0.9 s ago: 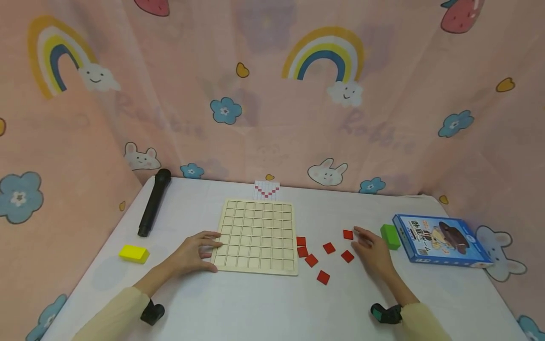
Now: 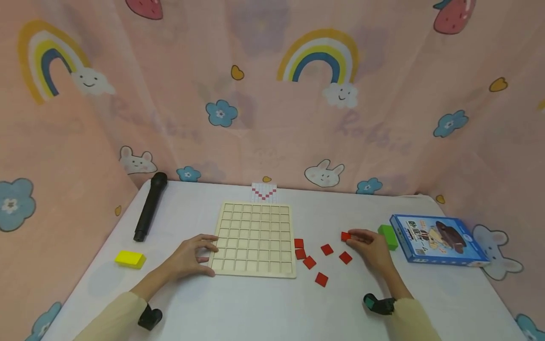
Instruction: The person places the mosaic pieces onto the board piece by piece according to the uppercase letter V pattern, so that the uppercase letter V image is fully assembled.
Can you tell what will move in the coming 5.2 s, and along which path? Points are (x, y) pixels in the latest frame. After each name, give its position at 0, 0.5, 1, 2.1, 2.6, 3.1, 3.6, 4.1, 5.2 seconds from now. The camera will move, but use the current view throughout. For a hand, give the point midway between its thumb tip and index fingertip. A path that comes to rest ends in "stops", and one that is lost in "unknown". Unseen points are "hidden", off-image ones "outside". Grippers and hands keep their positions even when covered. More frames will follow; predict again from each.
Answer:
red square mosaic tile: (346, 236) (347, 238) (347, 241) (319, 248) (302, 248) (280, 254) (264, 256) (258, 253) (253, 254)
right hand: (355, 234) (357, 237) (357, 239) (330, 245) (311, 247) (289, 252) (273, 254) (268, 253) (278, 250)

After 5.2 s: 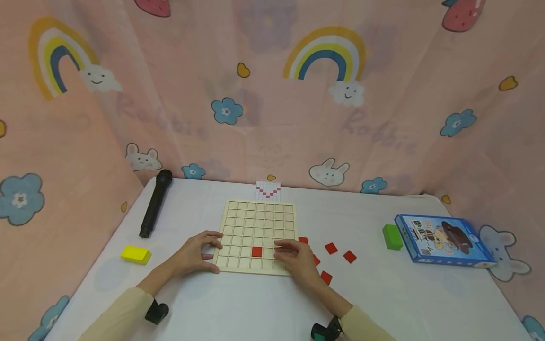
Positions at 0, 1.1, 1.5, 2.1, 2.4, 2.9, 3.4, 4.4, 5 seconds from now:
red square mosaic tile: (350, 257) (349, 256) (349, 255) (350, 253) (349, 254) (339, 249) (324, 244) (292, 238) (276, 239)
right hand: (283, 248) (362, 253) (360, 255) (363, 253) (362, 252) (352, 247) (337, 242) (304, 237) (287, 236)

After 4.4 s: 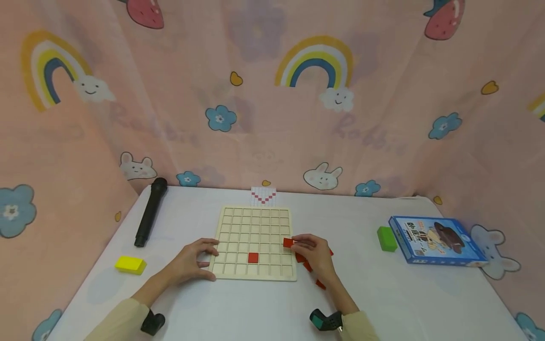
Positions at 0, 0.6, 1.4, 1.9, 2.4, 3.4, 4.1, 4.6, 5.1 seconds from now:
red square mosaic tile: (288, 242) (272, 244) (250, 247) (243, 247) stops
right hand: (300, 241) (283, 241) (260, 244) (256, 242) (274, 240) (337, 250) (339, 248) (341, 245) (341, 241)

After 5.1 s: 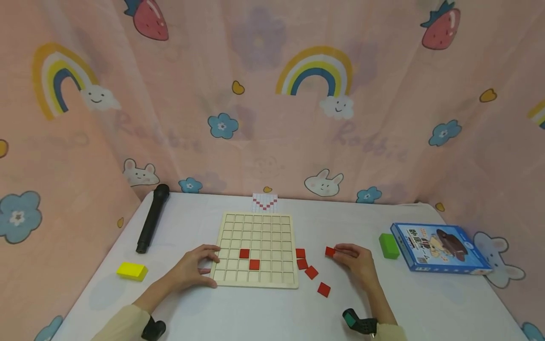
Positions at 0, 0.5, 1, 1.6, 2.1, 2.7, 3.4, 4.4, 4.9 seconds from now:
red square mosaic tile: (330, 252) (319, 248) (303, 243) (278, 239) (259, 240) (244, 242) (235, 243) stops
right hand: (343, 248) (331, 244) (315, 239) (290, 235) (270, 236) (255, 238) (249, 239) (292, 252) (320, 267)

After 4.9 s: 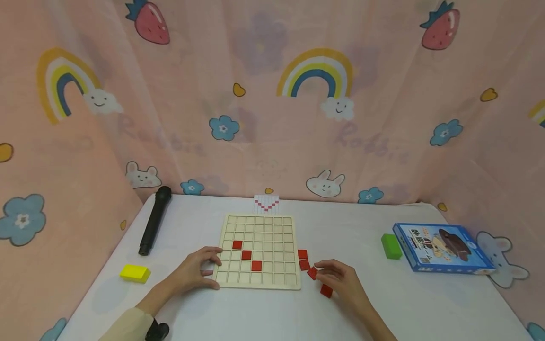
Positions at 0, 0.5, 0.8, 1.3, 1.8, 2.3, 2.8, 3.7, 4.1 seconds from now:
red square mosaic tile: (326, 291) (326, 290) (326, 288) (326, 285) (330, 279) (325, 269) (309, 259) (279, 239) (267, 236)
right hand: (322, 268) (337, 283) (337, 286) (337, 282) (341, 275) (336, 264) (321, 254) (291, 236) (278, 234)

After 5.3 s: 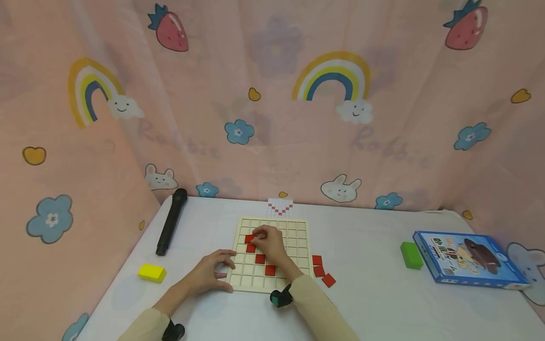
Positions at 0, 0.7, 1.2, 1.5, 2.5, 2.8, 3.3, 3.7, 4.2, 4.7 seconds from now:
red square mosaic tile: (329, 280) (329, 280) (329, 280) (329, 280) (329, 280) (329, 280) (330, 280) (330, 273) (327, 270) (317, 265)
right hand: (260, 236) (257, 235) (257, 234) (274, 231) (341, 264) (338, 273) (341, 276) (342, 271) (340, 267) (328, 263)

